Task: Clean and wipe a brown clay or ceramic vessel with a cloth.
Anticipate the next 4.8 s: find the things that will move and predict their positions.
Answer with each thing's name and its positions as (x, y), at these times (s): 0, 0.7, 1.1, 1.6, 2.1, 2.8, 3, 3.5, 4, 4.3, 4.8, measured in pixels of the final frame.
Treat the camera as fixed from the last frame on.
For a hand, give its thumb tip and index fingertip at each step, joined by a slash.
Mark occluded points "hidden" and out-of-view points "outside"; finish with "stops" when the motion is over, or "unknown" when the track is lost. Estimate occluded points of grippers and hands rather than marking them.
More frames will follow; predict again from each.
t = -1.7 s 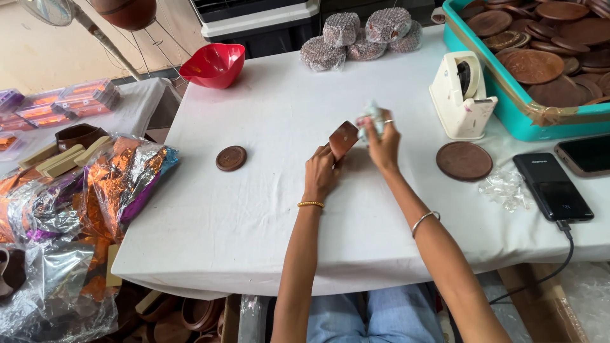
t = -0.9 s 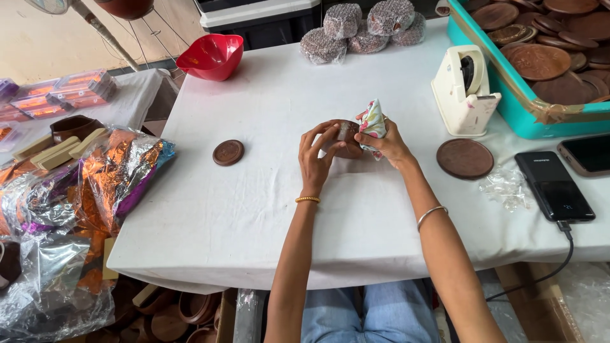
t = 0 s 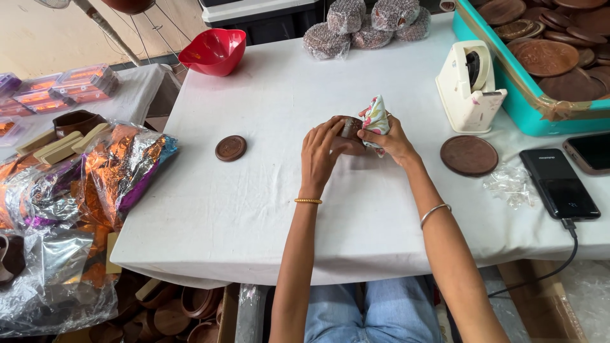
brown clay vessel: (347, 134) (344, 134) (345, 134) (344, 135) (338, 140) (332, 141) (338, 141) (351, 144) (363, 146) stops
floral cloth: (375, 120) (375, 119) (374, 119) (372, 120) (367, 127) (362, 129) (368, 124) (336, 128) (371, 126) (345, 127) (381, 128)
left hand: (348, 146)/(340, 120) (324, 130)/(327, 124) (330, 142)/(335, 123) (332, 137)/(336, 133) (274, 140)/(272, 137) (254, 194)/(230, 139) (315, 177)/(313, 124) (352, 145)/(353, 139) (356, 153)/(360, 143) (355, 149)/(356, 144) (356, 153)/(356, 150)
right hand: (358, 133)/(361, 115) (356, 132)/(360, 115) (357, 133)/(361, 115) (356, 135)/(359, 118) (349, 146)/(353, 127) (348, 146)/(350, 126) (352, 143)/(353, 126) (326, 141)/(325, 114) (370, 106)/(359, 116) (335, 132)/(338, 121) (370, 104)/(371, 127)

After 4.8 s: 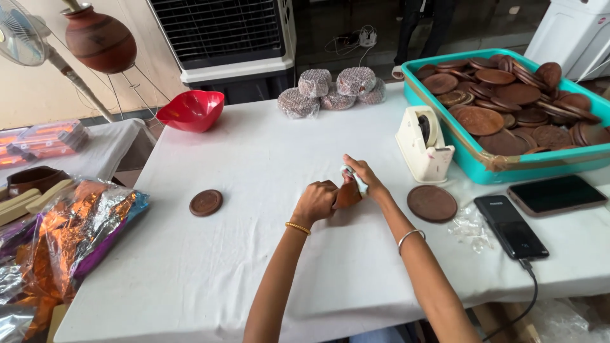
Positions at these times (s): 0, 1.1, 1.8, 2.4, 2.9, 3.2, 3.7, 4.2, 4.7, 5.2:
brown clay vessel: (343, 193) (318, 187) (309, 170) (321, 186) (327, 189) (306, 184) (319, 183) (306, 183) (304, 184) (298, 184)
floral cloth: (355, 178) (332, 177) (299, 199) (336, 173) (341, 168) (318, 173) (340, 161) (318, 173) (318, 183) (314, 183)
left hand: (333, 201)/(333, 199) (322, 207)/(321, 203) (316, 193)/(313, 186) (334, 199)/(317, 204) (341, 201)/(322, 164) (329, 190)/(311, 170) (333, 194)/(306, 172) (319, 190)/(302, 163) (319, 191)/(304, 165) (315, 188)/(299, 174)
right hand: (344, 157)/(346, 177) (336, 169)/(333, 157) (302, 204)/(295, 194) (342, 164)/(329, 170) (339, 161)/(335, 165) (319, 176)/(325, 158) (339, 167)/(342, 153) (316, 181)/(316, 162) (313, 194)/(318, 168) (314, 188)/(313, 177)

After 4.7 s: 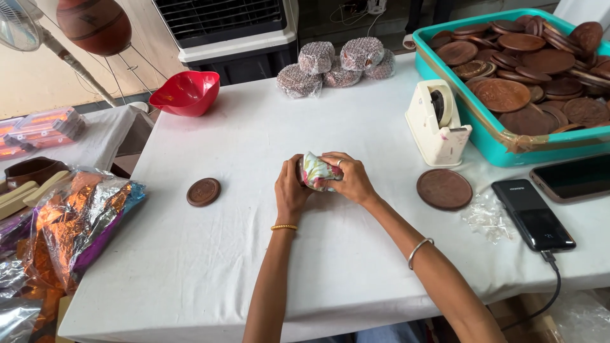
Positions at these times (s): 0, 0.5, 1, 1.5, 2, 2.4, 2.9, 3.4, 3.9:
brown clay vessel: (304, 173) (298, 173) (304, 170) (306, 166) (310, 168) (305, 163) (303, 161) (306, 162) (302, 157)
floral cloth: (318, 172) (314, 173) (323, 171) (325, 168) (331, 160) (319, 179) (316, 180) (332, 175) (319, 177)
left hand: (320, 180)/(303, 154) (316, 177)/(298, 163) (320, 182)/(299, 150) (329, 188)/(275, 143) (336, 186)/(299, 151) (323, 174)/(292, 147) (323, 172)/(288, 149) (315, 169)/(305, 150) (318, 165)/(289, 146)
right hand: (313, 185)/(319, 156) (315, 178)/(313, 166) (320, 173)/(318, 156) (317, 175)/(323, 158) (331, 161)/(333, 154) (312, 182)/(323, 185) (308, 185)/(311, 168) (337, 162)/(327, 163) (314, 183)/(317, 165)

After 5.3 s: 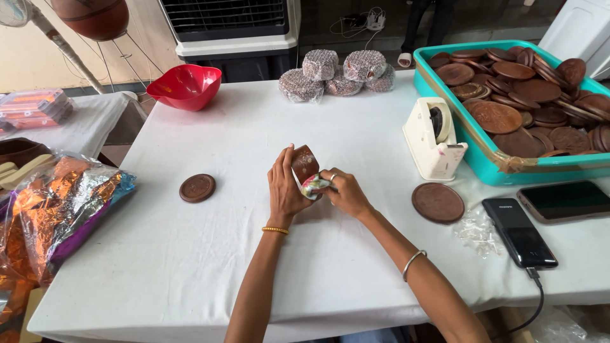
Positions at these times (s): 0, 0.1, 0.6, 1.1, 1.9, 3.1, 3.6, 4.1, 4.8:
brown clay vessel: (305, 165) (305, 167) (297, 163) (291, 164) (295, 163) (303, 168) (312, 170) (306, 168) (307, 168)
floral cloth: (315, 186) (321, 181) (311, 172) (303, 181) (315, 183) (307, 184) (310, 181) (297, 193) (306, 190)
left hand: (324, 186)/(289, 146) (326, 192)/(288, 146) (319, 186)/(277, 145) (315, 181)/(273, 143) (299, 178)/(298, 151) (285, 164)/(298, 148) (285, 164)/(304, 159) (282, 166)/(306, 164) (304, 172)/(301, 155)
right hand: (319, 188)/(318, 177) (321, 184)/(317, 174) (313, 177)/(314, 164) (311, 186)/(309, 175) (321, 175)/(312, 174) (323, 185)/(313, 179) (313, 185)/(314, 172) (303, 204)/(304, 182) (313, 189)/(309, 177)

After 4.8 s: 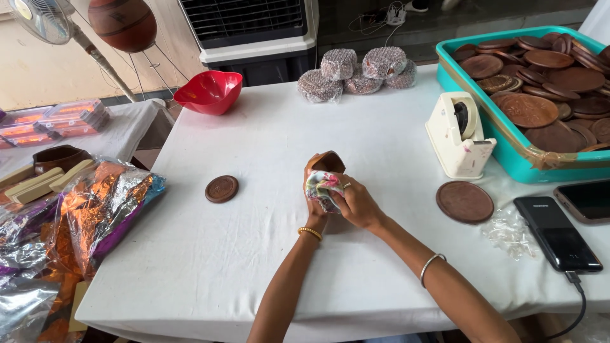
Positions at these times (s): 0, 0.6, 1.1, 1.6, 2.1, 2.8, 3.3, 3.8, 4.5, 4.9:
brown clay vessel: (325, 168) (332, 169) (331, 169) (295, 172) (319, 166) (324, 165) (325, 169) (323, 168) (321, 168) (332, 169)
floral cloth: (324, 190) (328, 178) (347, 176) (349, 178) (318, 192) (329, 193) (339, 190) (326, 186) (336, 194) (347, 189)
left hand: (322, 172)/(319, 155) (307, 169)/(326, 162) (328, 169)/(320, 150) (268, 173)/(281, 169) (296, 162)/(320, 160) (318, 166)/(318, 151) (311, 169)/(314, 159) (307, 162)/(313, 154) (309, 168)/(310, 153) (333, 171)/(325, 152)
right hand: (331, 189)/(327, 177) (330, 189)/(332, 167) (358, 161)/(349, 162) (356, 168)/(359, 160) (324, 201)/(326, 173) (330, 189)/(331, 177) (342, 180)/(336, 182) (332, 191)/(328, 172) (337, 196)/(333, 189) (348, 177)/(344, 181)

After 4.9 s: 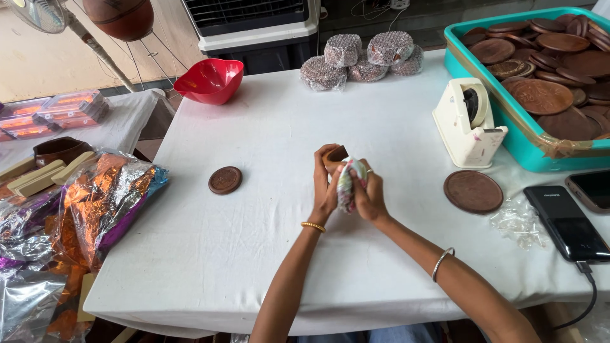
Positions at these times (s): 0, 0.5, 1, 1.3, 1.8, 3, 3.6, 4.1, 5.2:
brown clay vessel: (335, 162) (348, 174) (343, 176) (341, 176) (337, 178) hidden (363, 182) (351, 183) (362, 183)
floral cloth: (350, 183) (372, 160) (358, 180) (359, 181) (359, 183) (343, 159) (369, 162) (360, 157) (374, 169)
left hand: (335, 164)/(327, 145) (357, 192)/(337, 179) (359, 198)/(352, 189) (355, 196)/(356, 180) (348, 194)/(347, 188) (349, 190)/(349, 181) (352, 200)/(357, 187) (348, 193)/(347, 189) (348, 194)/(355, 180)
right hand: (351, 170)/(347, 174) (369, 155)/(370, 149) (353, 162)/(350, 163) (359, 157)/(356, 161) (347, 166)/(348, 166) (329, 192)/(322, 176) (369, 147)/(358, 161) (354, 156)/(345, 152) (372, 147)/(366, 168)

